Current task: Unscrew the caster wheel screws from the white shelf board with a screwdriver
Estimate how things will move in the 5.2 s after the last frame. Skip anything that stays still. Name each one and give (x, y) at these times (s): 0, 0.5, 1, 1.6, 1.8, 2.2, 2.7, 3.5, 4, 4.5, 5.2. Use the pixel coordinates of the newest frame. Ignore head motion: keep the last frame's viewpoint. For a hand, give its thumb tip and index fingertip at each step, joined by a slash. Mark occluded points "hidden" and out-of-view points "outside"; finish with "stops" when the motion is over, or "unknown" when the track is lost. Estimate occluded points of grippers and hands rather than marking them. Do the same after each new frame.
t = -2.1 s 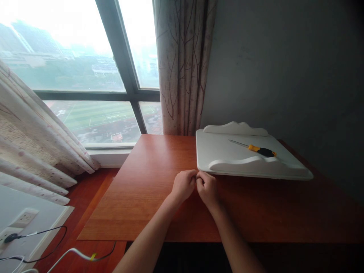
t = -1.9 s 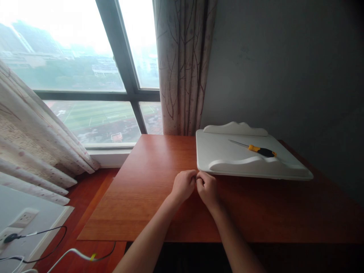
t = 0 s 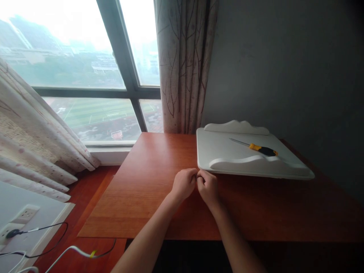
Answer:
white shelf board with casters: (249, 152) (249, 152) (249, 152) (242, 154) (225, 159) (192, 166) (189, 167) stops
yellow and black screwdriver: (255, 147) (255, 147) (255, 147) (255, 147) (255, 147) (255, 147) (201, 158) (259, 168) (261, 186) (260, 184) (261, 195)
left hand: (193, 176)/(196, 183) (196, 180)/(200, 186) (199, 164)/(199, 153) (190, 162)/(189, 149) (173, 166)/(172, 153) (133, 174)/(134, 164) (129, 175)/(131, 166) (130, 174)/(132, 166) (130, 174)/(131, 167) (131, 175)/(131, 165) (140, 155)/(141, 158)
right hand: (201, 178)/(199, 183) (217, 183)/(213, 188) (314, 170)/(314, 165) (303, 173)/(295, 169) (289, 178)/(282, 175) (258, 189)/(253, 183) (211, 163)/(209, 159) (260, 170)/(263, 172) (256, 186)/(259, 188) (261, 179)/(261, 181) (241, 161)/(239, 164)

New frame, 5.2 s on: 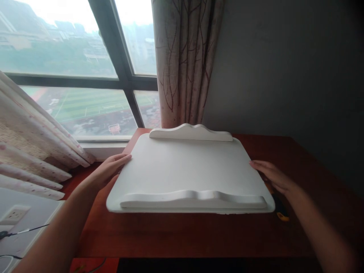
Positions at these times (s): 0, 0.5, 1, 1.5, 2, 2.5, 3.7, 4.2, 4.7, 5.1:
white shelf board with casters: (191, 171) (193, 162) (195, 164) (190, 162) stops
yellow and black screwdriver: (272, 196) (272, 196) (272, 196) (272, 196) (272, 196) (272, 196) hidden (308, 184) (294, 185) (287, 182)
right hand: (249, 163)/(245, 166) (256, 160)/(255, 161) (268, 160)/(257, 151) (254, 162)/(245, 151) (254, 158)/(247, 146) (274, 197)/(276, 189) unknown

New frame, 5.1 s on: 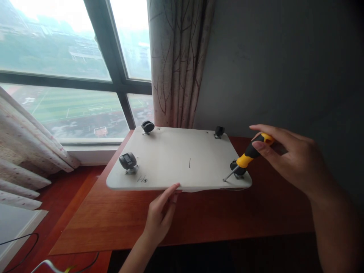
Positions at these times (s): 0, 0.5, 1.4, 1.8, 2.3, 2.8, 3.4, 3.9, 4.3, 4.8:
yellow and black screwdriver: (245, 160) (245, 160) (245, 162) (243, 163) (245, 162) (246, 163) (247, 163) (254, 164) stops
left hand: (174, 200)/(179, 185) (175, 200)/(179, 185) (175, 200)/(179, 184) (174, 200)/(178, 184) (175, 200)/(179, 184) (175, 200)/(179, 184) (179, 202)/(181, 184) (222, 205)/(222, 177) (225, 204)/(224, 178) (225, 195)/(225, 179)
right hand: (255, 143)/(251, 130) (252, 143)/(249, 129) (254, 149)/(248, 135) (255, 153)/(241, 136) (257, 146)/(247, 128) (254, 146)/(251, 133) (258, 148)/(249, 133) (255, 146)/(250, 132) (262, 152)/(252, 130) (260, 148)/(256, 140)

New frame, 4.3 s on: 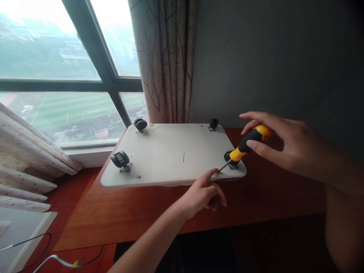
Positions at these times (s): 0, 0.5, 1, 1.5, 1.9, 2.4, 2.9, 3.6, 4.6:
yellow and black screwdriver: (238, 154) (239, 154) (243, 155) (242, 157) (243, 158) (243, 159) (244, 155) stops
left hand: (218, 194)/(218, 170) (217, 186)/(219, 170) (217, 180)/(220, 170) (216, 178)/(220, 174) (216, 184)/(219, 170) (217, 183)/(221, 172) (216, 173)/(223, 175) (214, 171)/(221, 174) (215, 173)/(220, 173)
right hand: (248, 141)/(239, 120) (247, 137)/(244, 129) (249, 140)/(248, 126) (258, 151)/(242, 131) (258, 152)/(244, 132) (254, 144)/(245, 135) (252, 139)/(248, 130) (257, 146)/(249, 129) (257, 142)/(247, 131)

